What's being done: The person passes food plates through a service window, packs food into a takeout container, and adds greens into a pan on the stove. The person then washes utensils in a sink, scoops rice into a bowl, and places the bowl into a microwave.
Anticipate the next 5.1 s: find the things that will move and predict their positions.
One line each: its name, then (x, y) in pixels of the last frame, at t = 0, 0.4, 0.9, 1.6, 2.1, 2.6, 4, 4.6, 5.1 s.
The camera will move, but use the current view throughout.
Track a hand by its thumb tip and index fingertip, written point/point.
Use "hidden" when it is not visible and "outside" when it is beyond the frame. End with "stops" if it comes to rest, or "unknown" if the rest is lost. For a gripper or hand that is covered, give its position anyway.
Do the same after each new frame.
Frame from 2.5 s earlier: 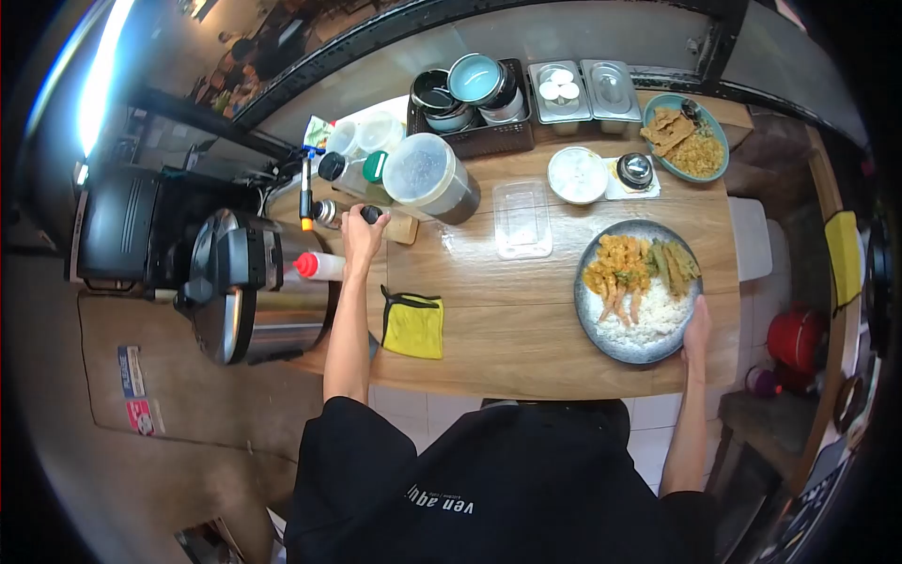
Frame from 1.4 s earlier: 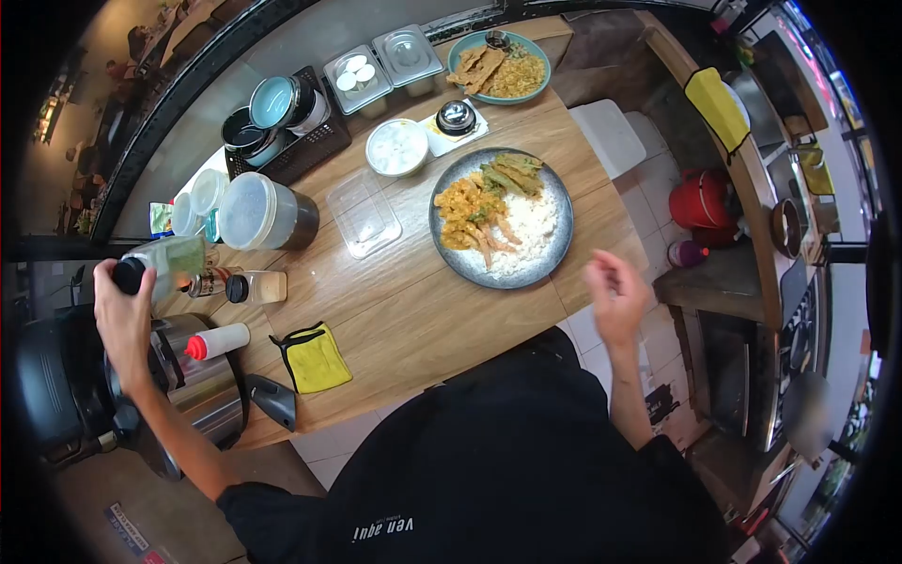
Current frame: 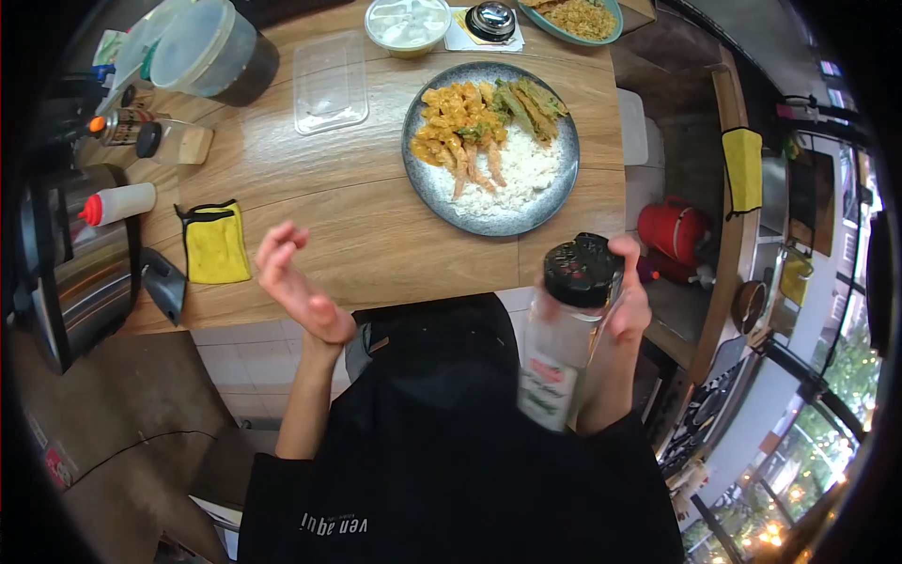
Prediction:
parsley shaker bottle with black cap: (567, 333) (548, 271) (522, 242) (552, 230) (614, 227) (452, 267) (124, 69) stops
left hand: (318, 301)/(284, 238) (382, 243)/(346, 166) (402, 232)/(372, 156) (420, 220)/(391, 143) (425, 203)/(389, 132) (398, 311)/(410, 230) (186, 125)/(192, 115) (532, 43)/(521, 3) (414, 36)/(387, 15)
right hand: (579, 316)/(575, 228) (583, 243)/(544, 180) (548, 221)/(517, 161) (582, 247)/(569, 192) (657, 188)/(632, 153) (466, 303)/(450, 258) unknown

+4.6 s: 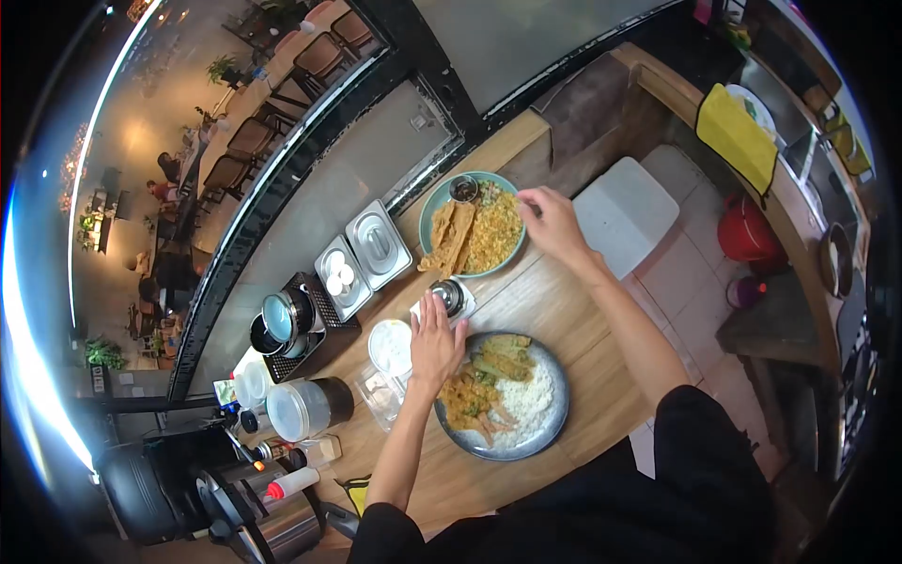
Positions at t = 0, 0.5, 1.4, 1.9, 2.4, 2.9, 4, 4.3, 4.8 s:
grey plate of curry and white rice: (502, 396) (502, 396) (502, 396) (502, 396) (502, 396) (502, 396) (501, 390) (499, 389) (465, 387)
teal plate of fried rice: (474, 224) (474, 224) (474, 224) (470, 223) (447, 193) (384, 156) hidden hidden (328, 200)
frosted sliding service window panel: (388, 162) (371, 168) (268, 277) stops
left hand: (462, 321)/(434, 294) (374, 433)/(360, 419) (401, 463)/(410, 454) (415, 172)/(420, 192) (386, 147)/(398, 171) (333, 155)/(333, 161) (425, 432)/(445, 419) (433, 428)/(446, 405) (369, 404)/(396, 372)
right hand: (524, 205)/(524, 196) (429, 113)/(427, 113) (448, 156)/(448, 160) (513, 206)/(515, 208) (492, 182)/(493, 183) (427, 140)/(430, 145) (553, 283)/(551, 295) (558, 344)/(549, 345) (556, 354)/(523, 349)

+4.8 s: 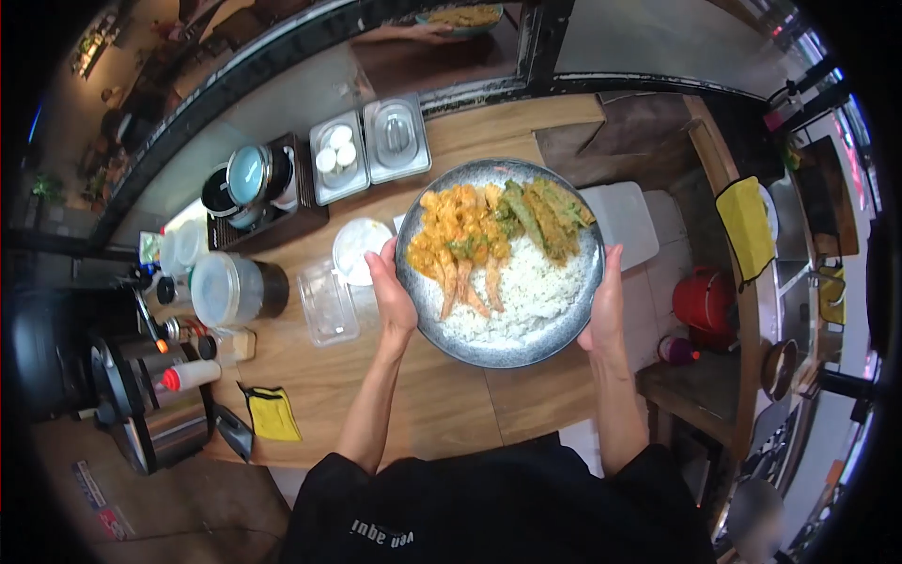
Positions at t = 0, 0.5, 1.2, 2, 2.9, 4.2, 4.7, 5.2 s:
grey plate of curry and white rice: (499, 262) (482, 75) (459, 47) (423, 30) hidden hidden hidden hidden
frosted sliding service window panel: (247, 113) (247, 113) (247, 113) (247, 113) (451, 31) hidden hidden hidden
left hand: (367, 253)/(404, 234) (383, 39)/(407, 58) (307, 89)/(329, 87) (359, 63)/(363, 68) (513, 37)/(509, 30) (640, 545)/(631, 543) (736, 526)/(736, 521) (763, 491)/(771, 477)
right hand: (617, 246)/(578, 236) (563, 68)/(536, 68) (513, 36)/(502, 49) (473, 21)/(462, 31) (646, 379)/(652, 383) (600, 562)/(596, 561) (736, 492)/(730, 493) (727, 491)/(730, 491)

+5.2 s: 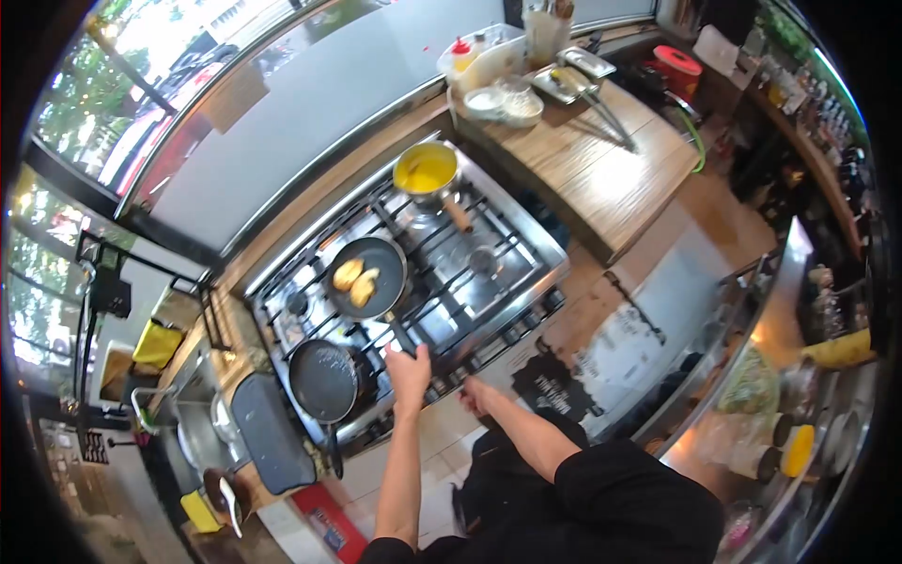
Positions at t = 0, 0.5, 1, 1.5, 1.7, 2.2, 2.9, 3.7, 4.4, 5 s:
black frying pan with gold rim: (366, 278) (362, 275) (391, 342) (479, 554) outside outside outside outside outside outside
metal tongs with beige tips: (598, 107) (598, 107) (602, 176) (452, 494) outside outside hidden hidden hidden hidden
oval seared chicken piece: (348, 274) (345, 272) (357, 342) outside outside outside hidden hidden hidden hidden
notched seared chicken piece: (364, 288) (362, 286) (390, 356) (482, 557) outside outside outside outside outside outside
left hand: (420, 346)/(389, 342) (411, 327)/(414, 338) (484, 393)/(488, 401) (574, 546)/(579, 546) outside outside outside unknown
right hand: (462, 386)/(455, 396) (610, 127)/(627, 110) (602, 185)/(595, 205) (514, 477)/(465, 475) outside outside unknown

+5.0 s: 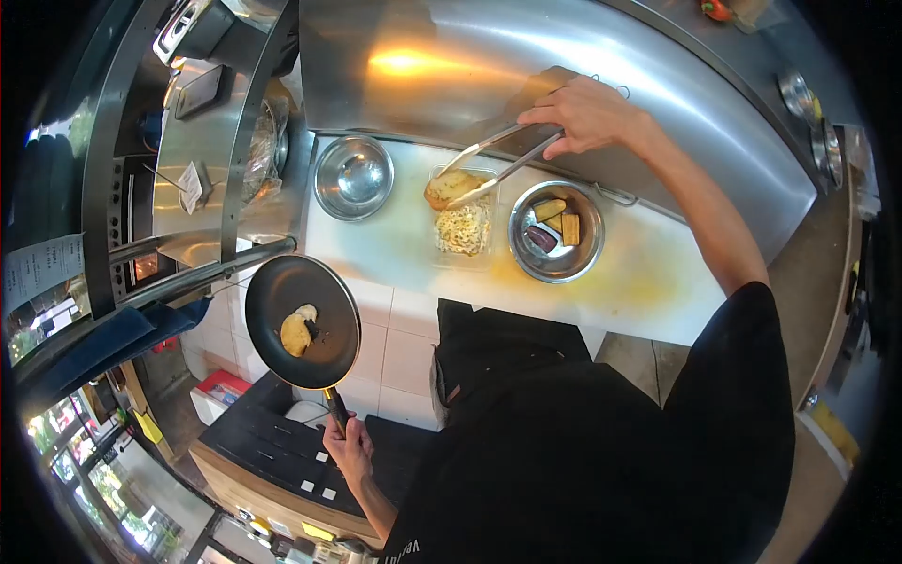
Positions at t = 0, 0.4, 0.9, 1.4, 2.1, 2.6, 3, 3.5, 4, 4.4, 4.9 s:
black frying pan with gold rim: (303, 321) (307, 323) (315, 315) (329, 333) (357, 311) (377, 270) (340, 305) (339, 311) (324, 321) (308, 349) (234, 400)
metal tongs with beige tips: (496, 161) (497, 152) (502, 150) (483, 193) (344, 393) (372, 295) (505, 185) (519, 169) (542, 179) (590, 232) (211, 423)
notched seared chicken piece: (297, 330) (302, 336) (308, 325) (321, 337) (357, 306) (362, 273) (463, 202) (470, 197) (473, 203) (446, 216) hidden
left hand: (354, 417)/(353, 416) (360, 417)/(360, 417) (363, 414)/(364, 415) (381, 427)/(381, 428) (400, 418)/(397, 419) (410, 387)/(406, 388) (387, 400)/(387, 404) (389, 405)/(391, 412) (381, 415)/(383, 417) (370, 430)/(371, 431) (277, 445)/(281, 448)
right hand: (552, 156)/(528, 119) (557, 148)/(531, 114) (558, 152)/(538, 123) (537, 150)/(502, 124) (475, 290)/(419, 241) (510, 226)/(465, 175) (577, 168)/(551, 130) (573, 151)/(541, 120) (583, 159)/(558, 135) (628, 262)/(631, 267) (256, 394)/(277, 402)

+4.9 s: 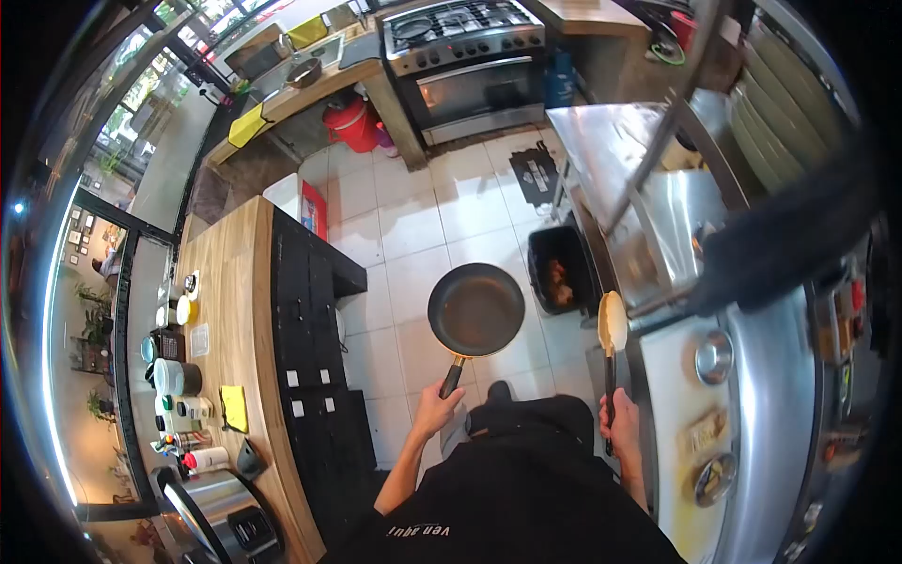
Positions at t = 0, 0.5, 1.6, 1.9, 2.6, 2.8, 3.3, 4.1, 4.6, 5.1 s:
black frying pan with gold rim: (476, 309) (445, 126) (409, 18) (409, 15) (409, 15) (409, 15) (409, 15) hidden hidden hidden
metal tongs with beige tips: (610, 360) (498, 142) (489, 12) outside outside outside outside hidden hidden hidden
left hand: (463, 390)/(455, 395) (429, 156)/(425, 169) (390, 29)/(388, 32) (430, 6)/(431, 13) (472, 36)/(471, 41) (468, 51)/(466, 58) (477, 92)/(472, 103) (464, 162)/(461, 168) (510, 270)/(514, 276) (715, 411)/(720, 406)
right hand: (621, 386)/(604, 403) (520, 186)/(513, 205) (495, 33)/(487, 40) (497, 3)/(487, 3) outside outside outside (384, 168)/(382, 175) (360, 388)/(361, 388) (677, 464)/(682, 469)

